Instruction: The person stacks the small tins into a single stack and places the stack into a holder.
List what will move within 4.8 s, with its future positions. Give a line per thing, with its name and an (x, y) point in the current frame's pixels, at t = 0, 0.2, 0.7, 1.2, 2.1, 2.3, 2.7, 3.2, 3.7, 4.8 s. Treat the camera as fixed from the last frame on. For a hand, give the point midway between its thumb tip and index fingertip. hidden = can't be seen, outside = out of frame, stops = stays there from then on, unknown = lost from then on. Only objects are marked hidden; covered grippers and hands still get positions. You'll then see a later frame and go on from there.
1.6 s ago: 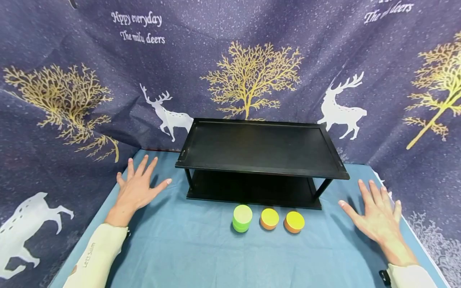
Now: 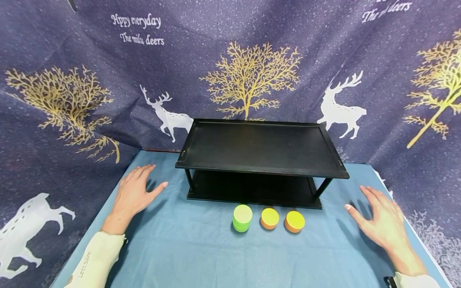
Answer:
left hand: (158, 175) (158, 175) (162, 179) (170, 183) (185, 192) (187, 193) (195, 197) (204, 201) (212, 202) (229, 212)
right hand: (356, 196) (356, 197) (353, 200) (349, 203) (339, 206) (337, 207) (332, 208) (327, 209) (324, 209) (310, 210)

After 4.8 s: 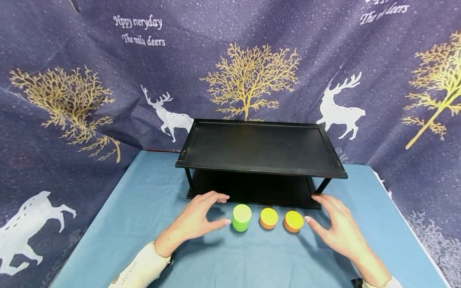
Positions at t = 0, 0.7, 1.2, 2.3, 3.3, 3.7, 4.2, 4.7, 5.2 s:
left hand: (228, 212) (233, 217) (238, 219) (244, 220) stops
right hand: (309, 209) (301, 212) (297, 214) (289, 213) (288, 223) (288, 223) (288, 223) (288, 222) (288, 219)

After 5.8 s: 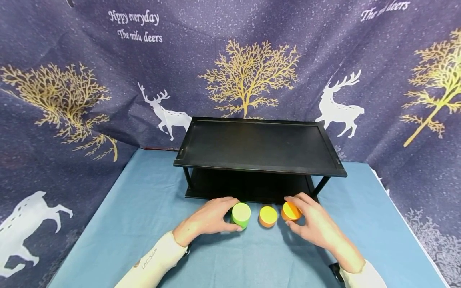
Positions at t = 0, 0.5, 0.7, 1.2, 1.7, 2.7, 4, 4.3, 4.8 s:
orange tin with yellow lid: (291, 211) (289, 209) (288, 208) (285, 206) (282, 205) (277, 204) (267, 202) (266, 203) (262, 204)
right hand: (285, 213) (283, 210) (282, 209) (278, 208) (276, 206) (271, 205) (260, 203) (258, 204) (255, 205)

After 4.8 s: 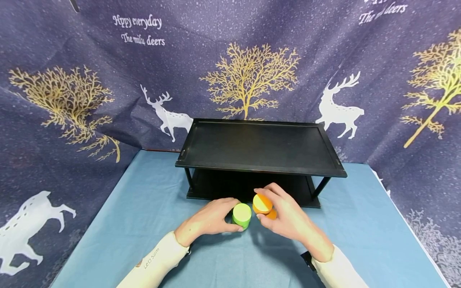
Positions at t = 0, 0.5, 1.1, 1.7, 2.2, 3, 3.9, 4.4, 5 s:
orange tin with yellow lid: (262, 204) (259, 205) (254, 206) (249, 206) (246, 206) (245, 207) stops
right hand: (255, 205) (251, 206) (247, 207) (242, 208) stops

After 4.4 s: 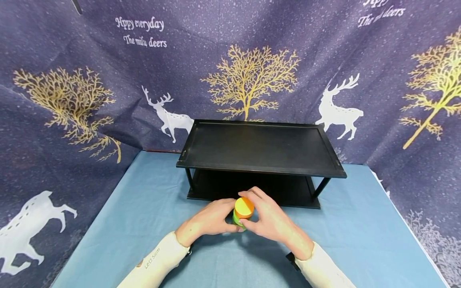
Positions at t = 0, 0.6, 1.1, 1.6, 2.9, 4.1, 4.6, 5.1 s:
right hand: (238, 210) (241, 210) (246, 212) (250, 214) (258, 214) (265, 221) stops

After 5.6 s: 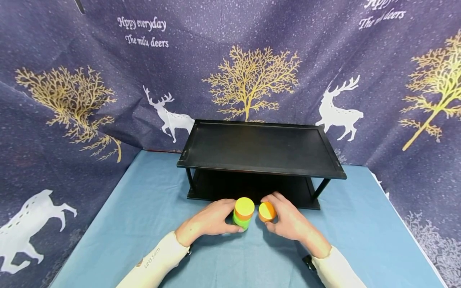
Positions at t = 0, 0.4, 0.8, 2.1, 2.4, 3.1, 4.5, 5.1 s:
orange tin with yellow lid: (267, 212) (266, 210) (266, 208) (262, 206) (263, 206) (263, 203) (263, 197) (261, 196)
right hand: (264, 215) (262, 213) (262, 212) (256, 209) (257, 208) (257, 205) (258, 200) (257, 198)

